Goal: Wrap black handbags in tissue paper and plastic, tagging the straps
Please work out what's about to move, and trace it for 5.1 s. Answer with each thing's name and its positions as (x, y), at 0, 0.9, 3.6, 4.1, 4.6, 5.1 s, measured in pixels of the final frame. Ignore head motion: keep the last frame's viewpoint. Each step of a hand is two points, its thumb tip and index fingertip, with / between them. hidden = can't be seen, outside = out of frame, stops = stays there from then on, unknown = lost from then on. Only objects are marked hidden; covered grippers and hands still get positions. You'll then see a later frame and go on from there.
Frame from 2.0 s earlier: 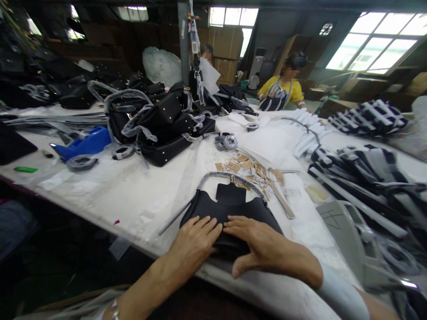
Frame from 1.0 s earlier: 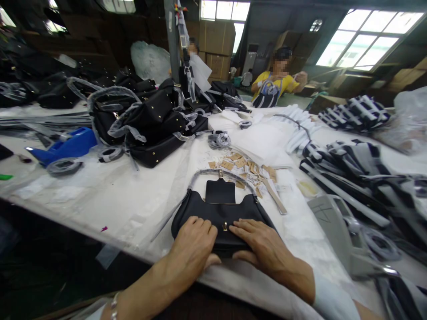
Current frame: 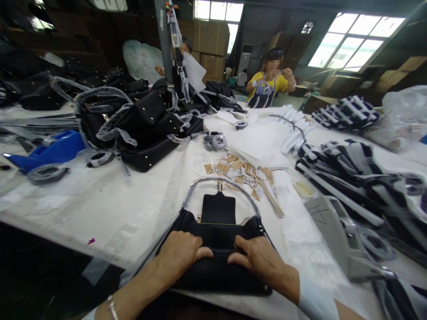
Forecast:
black handbag: (219, 251) (217, 243) (221, 183) (221, 183) (214, 237) (220, 231)
white paper roll: hidden hidden hidden hidden (255, 179) (218, 280)
left hand: (211, 252)/(195, 251) (201, 264)/(202, 251) unknown
right hand: (228, 260)/(238, 252) (219, 283)/(210, 234) (290, 139)/(292, 139) (293, 140)/(292, 141) (306, 226)/(289, 210) (278, 302)/(279, 291)

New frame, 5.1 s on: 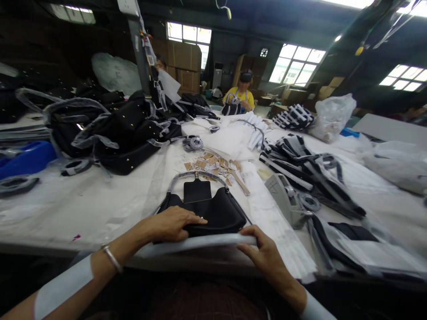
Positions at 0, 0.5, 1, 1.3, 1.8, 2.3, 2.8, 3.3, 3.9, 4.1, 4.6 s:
white paper roll: (197, 243) (202, 252) hidden hidden hidden hidden hidden hidden hidden hidden hidden
left hand: (185, 232)/(209, 223) (197, 250)/(209, 226) (188, 235)/(203, 222) (173, 237)/(195, 221) (188, 240)/(196, 225) (210, 193)/(206, 197) (210, 191)/(209, 195) (220, 201)/(219, 205) (224, 203)/(218, 204) stops
right hand: (240, 244)/(241, 238) (238, 237)/(239, 238) (221, 230)/(206, 219) (225, 223)/(206, 219) (192, 252)/(183, 212) (200, 232)/(184, 223) (194, 234)/(189, 223) unknown

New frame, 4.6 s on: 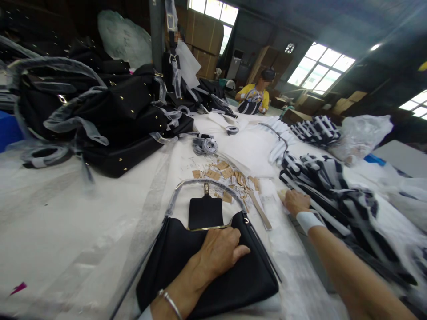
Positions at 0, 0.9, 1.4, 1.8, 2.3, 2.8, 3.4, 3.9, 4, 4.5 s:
black handbag: (207, 262) (203, 238) (203, 236) (208, 260) stops
white tissue paper sheet: hidden (245, 150) (245, 155) (235, 186) (230, 186) (224, 252) (219, 256) (223, 260) stops
left hand: (248, 250)/(237, 247) (239, 249)/(233, 245) (242, 243)/(235, 240) (230, 211)/(228, 195) (219, 201)/(215, 191) (177, 187)/(188, 184) outside outside outside outside
right hand: (287, 197)/(287, 198) (248, 167)/(247, 159) (252, 160)/(253, 162) (225, 207)/(230, 205) (225, 218)/(220, 191) (215, 282)/(195, 257) (208, 284)/(193, 260) (211, 287)/(194, 259) (212, 284)/(199, 255) (214, 292)/(199, 280)

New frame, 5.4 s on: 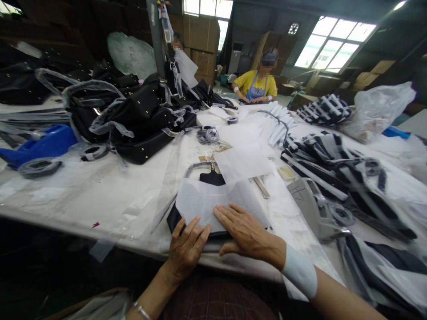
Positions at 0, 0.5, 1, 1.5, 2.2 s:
left hand: (203, 237)/(211, 229) (217, 230)/(221, 228) (213, 235)/(222, 221) (214, 236)/(222, 221) (224, 240)/(223, 220)
right hand: (218, 254)/(213, 213) (218, 247)/(213, 214) (215, 252)/(214, 211) (218, 250)/(215, 216) (223, 189)/(223, 186)

